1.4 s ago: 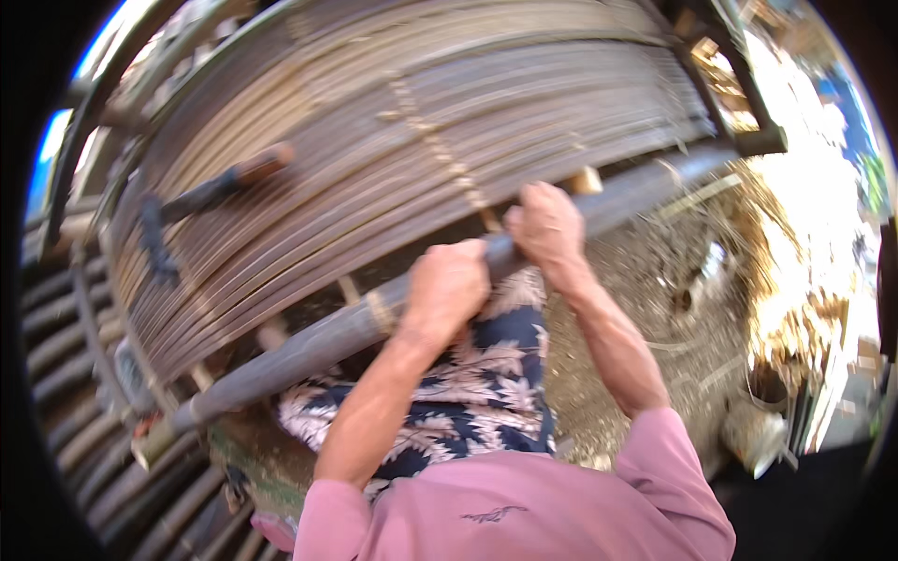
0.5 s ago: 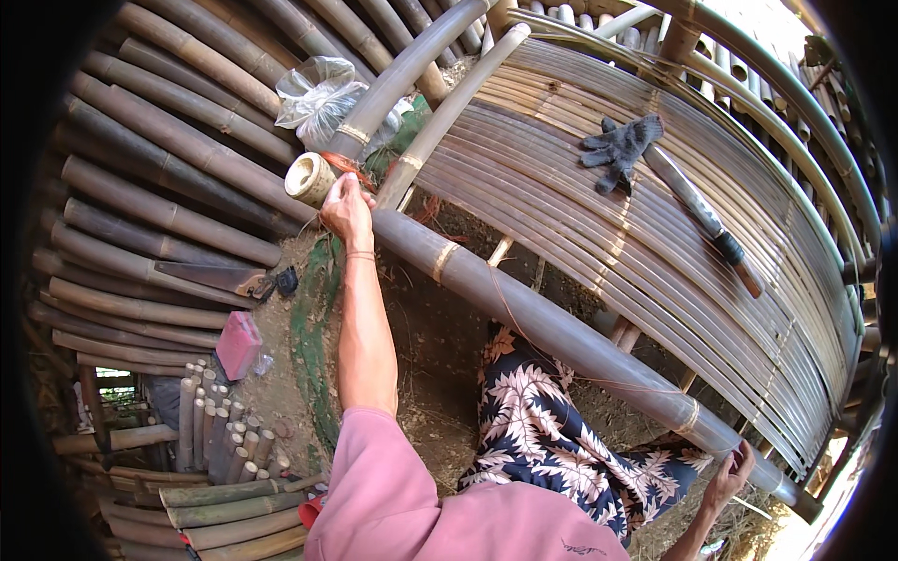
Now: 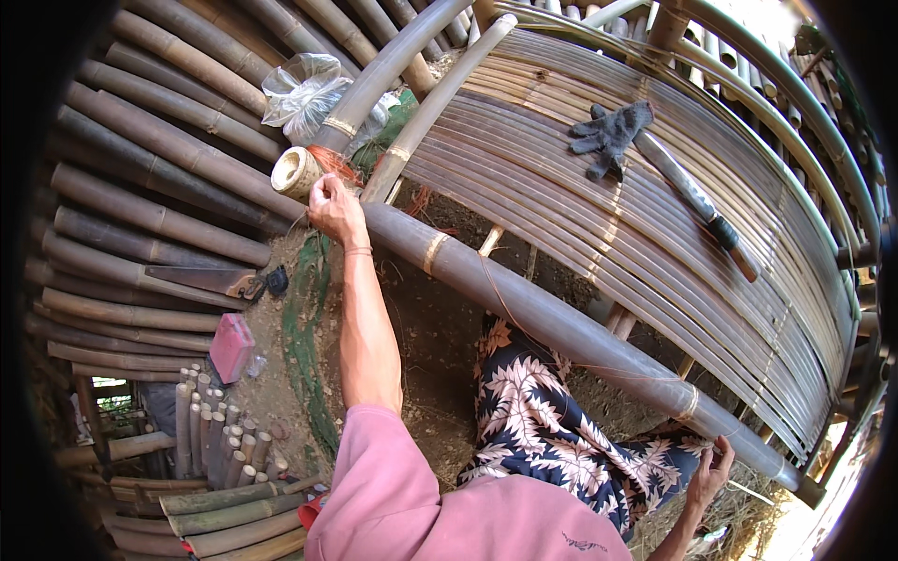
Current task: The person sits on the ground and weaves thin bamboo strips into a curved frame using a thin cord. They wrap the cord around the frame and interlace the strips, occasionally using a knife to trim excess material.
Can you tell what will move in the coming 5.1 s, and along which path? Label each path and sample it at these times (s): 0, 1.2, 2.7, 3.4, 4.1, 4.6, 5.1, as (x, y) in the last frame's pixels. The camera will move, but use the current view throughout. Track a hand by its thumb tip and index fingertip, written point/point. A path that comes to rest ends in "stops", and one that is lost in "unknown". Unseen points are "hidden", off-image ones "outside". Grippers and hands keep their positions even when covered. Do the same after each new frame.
thin orange cord: (508, 311) (474, 347) (576, 427) (599, 443) (607, 432) (601, 431) (641, 439)
left hand: (327, 173)/(332, 175) (536, 440)/(541, 437) (603, 482)/(594, 491) (663, 419)/(670, 437) (635, 443)/(636, 443) (635, 466)/(641, 455) (686, 474)/(694, 470)
right hand: (709, 452)/(720, 438) (649, 431)/(632, 410) (628, 454)/(592, 456) (646, 470)/(620, 495) (669, 454)/(659, 446) (668, 448)/(659, 438) (711, 480)/(708, 472)

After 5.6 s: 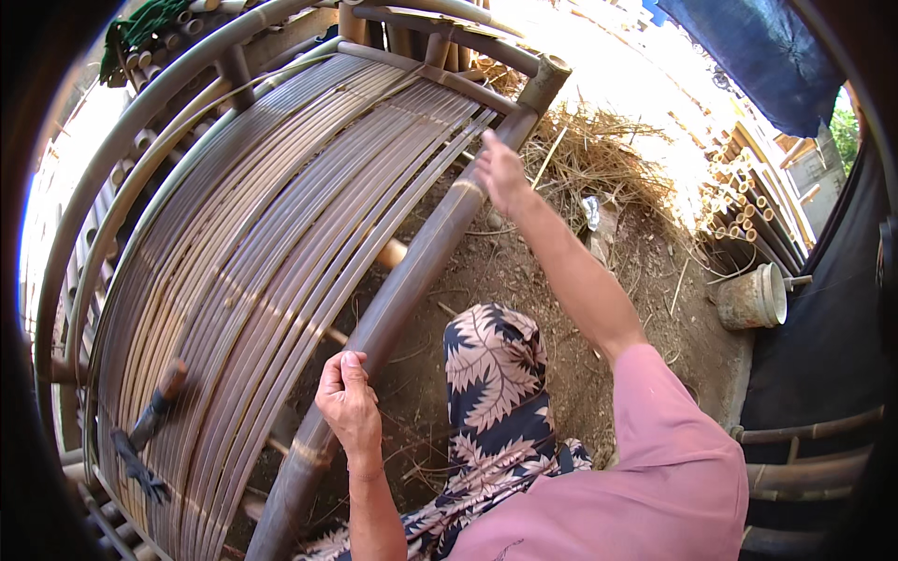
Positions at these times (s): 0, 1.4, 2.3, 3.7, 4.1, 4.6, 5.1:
thin orange cord: (414, 259) (430, 206) (449, 191) (471, 211) (467, 196) (456, 189) (455, 189)
left hand: (349, 353)/(365, 359) (444, 181)/(439, 191) (460, 168)/(461, 176) (504, 185)/(494, 186) (462, 173)/(467, 177) (460, 164)/(462, 171) (463, 165)/(456, 170)
right hand: (485, 131)/(483, 142) (455, 183)/(446, 190) (474, 166)/(459, 162) (463, 169)/(467, 168) (485, 161)/(487, 160) (473, 158)/(466, 153) (472, 165)/(469, 159)

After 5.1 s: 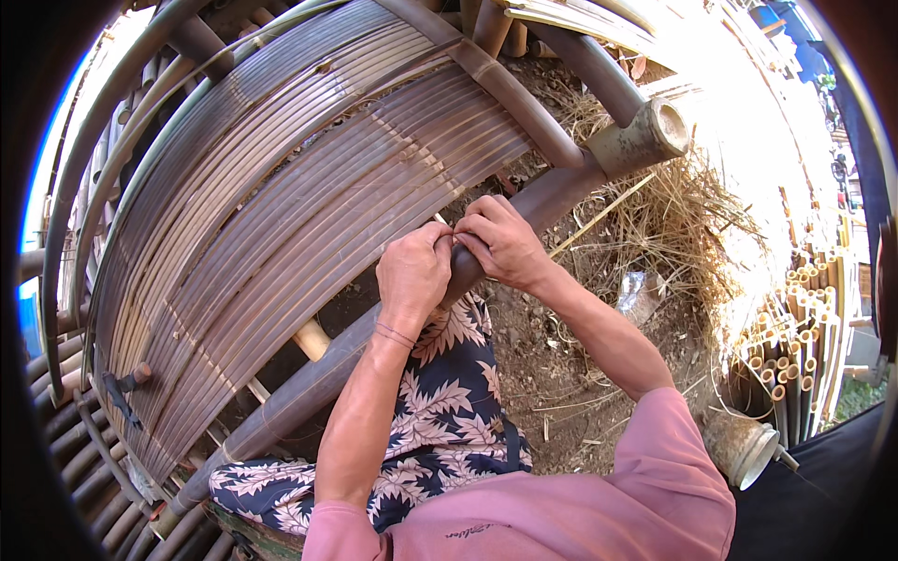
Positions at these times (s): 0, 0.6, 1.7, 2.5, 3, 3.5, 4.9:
grey work glove: (119, 398) (119, 398) (119, 398) (115, 370) (101, 404) (148, 484) (276, 481)
wooden-handled knife: (130, 380) (130, 380) (130, 380) (130, 380) (130, 380) (140, 360) (124, 326)
thin orange cord: (453, 234) (454, 241) (446, 274) (266, 429) stops
left hand: (448, 237)/(440, 236) (446, 236)/(449, 243) (380, 275)/(398, 292) (117, 373)/(105, 377) (98, 411)/(98, 402) (132, 485)/(130, 468) (278, 482)/(277, 477)
right hand: (463, 240)/(460, 230) (460, 244)/(461, 236) (454, 268)/(470, 267) (281, 404)/(252, 373) (261, 383)/(233, 346) (167, 345)/(153, 331) (291, 498)/(293, 486)

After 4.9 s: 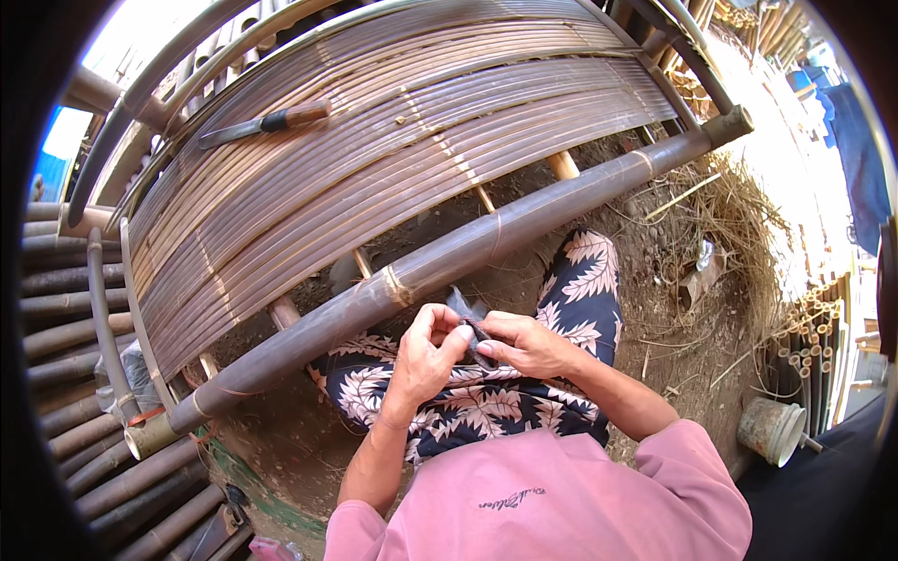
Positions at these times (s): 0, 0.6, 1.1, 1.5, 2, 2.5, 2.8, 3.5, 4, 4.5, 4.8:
grey work glove: (469, 323) (541, 325) (650, 268) (668, 254) (564, 278) (469, 324) (445, 382) (477, 494) (558, 288) (511, 265) (476, 260)
left hand: (464, 329)/(462, 324) (478, 317)/(474, 319) (555, 295)/(559, 282) (576, 271)/(576, 257) (575, 329)/(566, 334) (563, 353)/(550, 361) (519, 356)/(513, 353) (512, 364)/(511, 390) (516, 328)/(494, 310) (486, 262)/(487, 243) (521, 273)/(518, 271)
right hand: (477, 354)/(476, 342) (520, 328)/(520, 314) (514, 303)/(493, 286) (618, 231)/(589, 210) (564, 216)/(538, 188) (517, 207)/(477, 183) (541, 197)/(438, 197) (417, 449)/(386, 419) (463, 192)/(505, 123) (457, 172)/(511, 120) (445, 173)/(462, 128)

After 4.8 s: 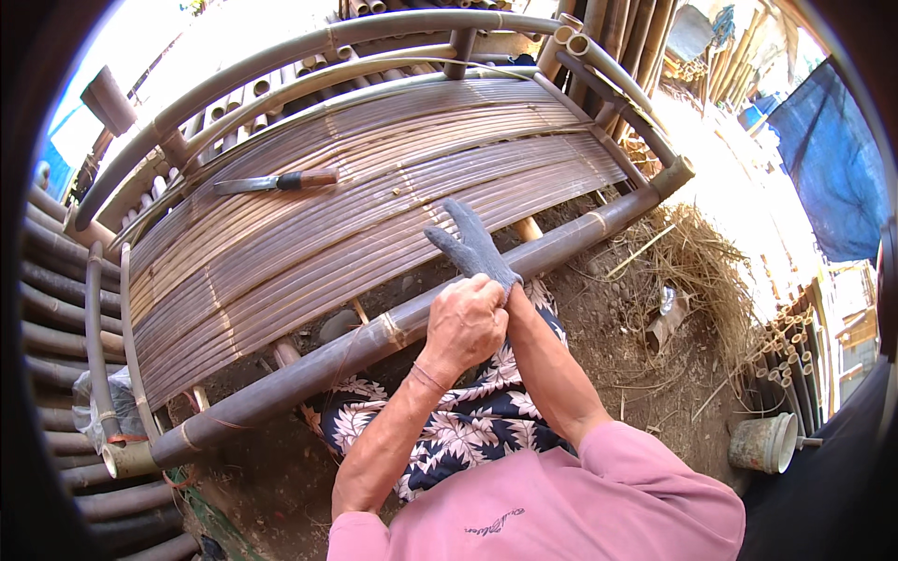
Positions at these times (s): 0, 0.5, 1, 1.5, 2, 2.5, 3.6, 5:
grey work glove: (473, 248) (479, 256) (465, 261) (515, 272) (526, 251) (579, 242) (582, 238) (655, 193)
long thin bamboo strip: hidden hidden hidden (292, 332) (432, 257) (479, 267) (458, 288) (526, 259)
left hand: (497, 306)/(495, 304) (492, 292)/(483, 292) (500, 318)/(499, 309) (476, 312)/(464, 304) (321, 321)/(317, 307) (323, 347)/(317, 349) (321, 361)/(307, 371) (573, 218)/(572, 223)
right hand: (431, 235)/(445, 198) (442, 267)/(445, 249) (423, 272)/(442, 225) (470, 263)/(483, 213) (494, 241)/(516, 208) (550, 232)/(563, 209) (557, 226)/(561, 221) (642, 177)/(643, 185)

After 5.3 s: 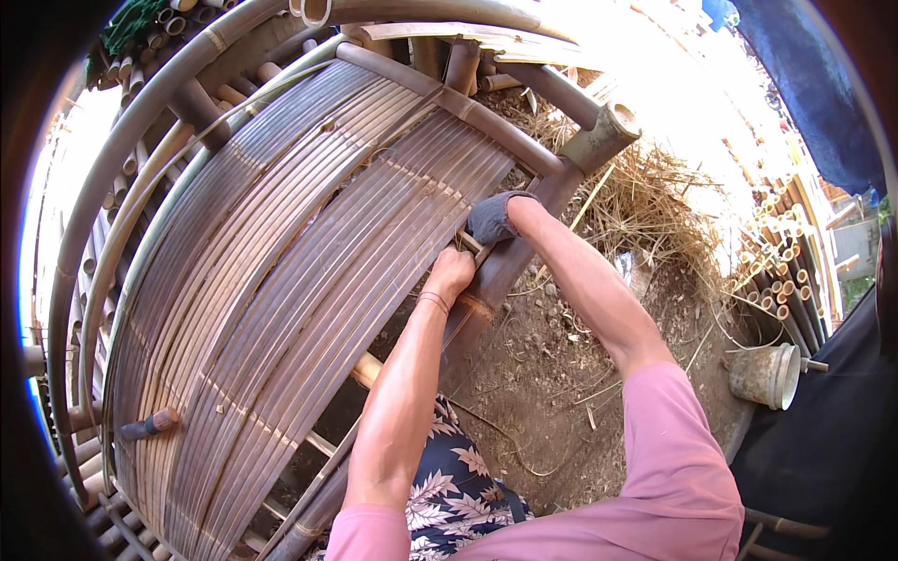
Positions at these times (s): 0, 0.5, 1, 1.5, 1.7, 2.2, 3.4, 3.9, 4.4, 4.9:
grey work glove: (494, 217) (585, 213) (671, 283) (734, 308) (585, 280) (643, 219) (650, 389) (498, 456) (500, 540) (802, 341)
thin orange cord: (474, 252) (504, 256) (562, 256) (506, 254) (518, 250) (600, 218) (546, 341) (451, 478) (415, 528) (577, 341)
long thin bamboo strip: (386, 386) (445, 300) (444, 291) (395, 355) (387, 363) (391, 369) (355, 403) stops
left hand: (464, 252)/(463, 260) (456, 259)/(465, 258) (458, 227)/(465, 232) (468, 256)/(457, 254) (470, 253)/(461, 247) (474, 255)/(471, 263) (412, 492)/(405, 486) (390, 481)/(371, 466) (414, 548)/(406, 541) (358, 446)/(363, 431)
right hand: (480, 243)/(483, 240) (545, 191)/(548, 157) (661, 259)/(645, 249) (707, 280)/(737, 263) (554, 257)/(563, 231) (649, 165)/(609, 184) (628, 352)/(621, 342) (522, 397)/(460, 433) (445, 550)/(441, 534) (792, 308)/(796, 304)

